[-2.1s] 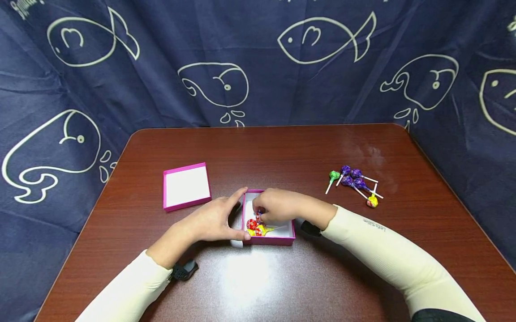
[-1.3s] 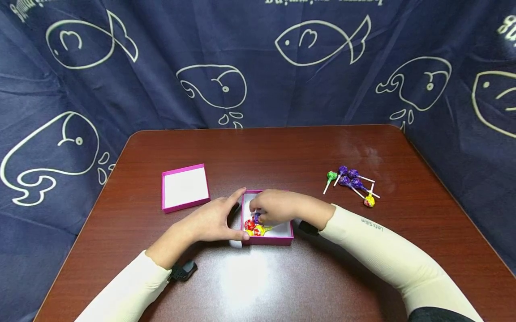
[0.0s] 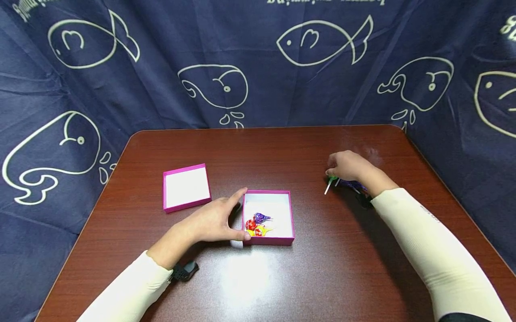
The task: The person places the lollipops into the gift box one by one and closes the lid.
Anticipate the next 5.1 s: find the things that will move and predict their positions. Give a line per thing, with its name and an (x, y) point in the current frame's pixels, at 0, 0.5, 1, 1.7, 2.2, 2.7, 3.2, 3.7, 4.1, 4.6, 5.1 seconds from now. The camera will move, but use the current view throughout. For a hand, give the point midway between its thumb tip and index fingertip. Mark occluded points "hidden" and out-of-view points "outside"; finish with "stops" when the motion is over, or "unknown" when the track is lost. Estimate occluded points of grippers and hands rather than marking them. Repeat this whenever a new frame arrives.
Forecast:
green lollipop: (333, 177) (332, 177) (331, 178) (308, 167) (282, 177) (259, 198) (256, 209) (253, 211) stops
right hand: (333, 171) (337, 174) (333, 174) (312, 167) (285, 179) (263, 201) (260, 211) stops

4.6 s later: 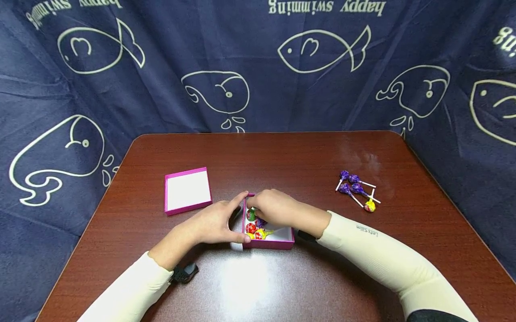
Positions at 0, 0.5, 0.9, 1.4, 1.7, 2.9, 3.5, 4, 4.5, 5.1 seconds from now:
purple lollipop: (344, 175) (344, 175) (344, 175) (344, 175) (344, 175) (344, 174) (329, 165) (290, 168) (264, 184) (255, 204)
right hand: (258, 215) (258, 216) (259, 218) (261, 211) (279, 183) (346, 174) (332, 164) (294, 170) (266, 188) (259, 206)

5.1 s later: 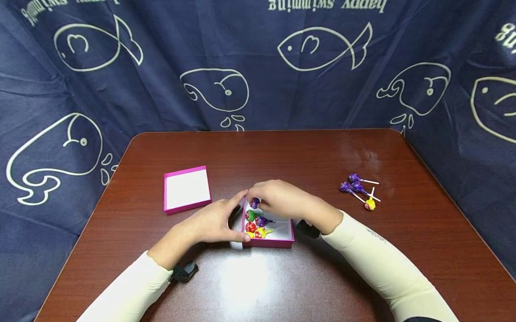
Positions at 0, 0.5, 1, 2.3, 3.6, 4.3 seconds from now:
right hand: (260, 205) (262, 210) (262, 211) (262, 210) (265, 203) (332, 176)

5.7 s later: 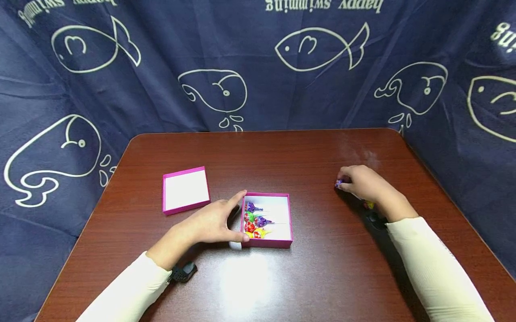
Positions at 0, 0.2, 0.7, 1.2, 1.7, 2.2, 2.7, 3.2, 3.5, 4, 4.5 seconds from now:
purple lollipop: (339, 184) (336, 184) (322, 181) (298, 182) (273, 189) (256, 204) (256, 210) stops
right hand: (344, 186) (340, 185) (325, 183) (303, 184) (276, 192) (259, 206) (261, 213) stops

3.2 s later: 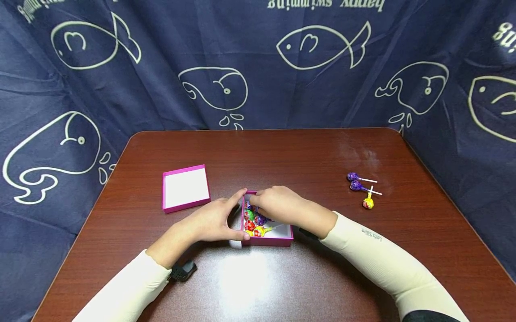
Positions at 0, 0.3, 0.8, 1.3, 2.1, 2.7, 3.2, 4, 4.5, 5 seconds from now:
purple lollipop: (352, 177) (352, 177) (352, 177) (352, 177) (352, 177) (352, 177) (352, 177) (351, 175) (339, 169) (310, 169)
right hand: (262, 210) (262, 210) (264, 214) (263, 213) (268, 204) (326, 168) (350, 168) (354, 176) (344, 169) (315, 171)

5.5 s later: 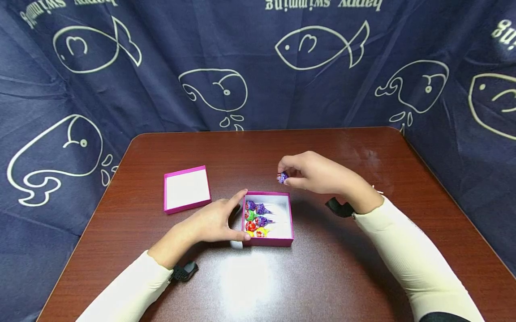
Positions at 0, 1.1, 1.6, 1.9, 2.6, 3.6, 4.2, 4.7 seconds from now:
purple lollipop: (282, 178) (253, 226) stops
purple lollipop: (356, 185) (356, 185) (356, 185) (356, 185) (356, 185) (355, 184) (327, 180) (287, 187)
right hand: (287, 181) (261, 226) (260, 232) (261, 231) (294, 183) (358, 185) (331, 182) (291, 192)

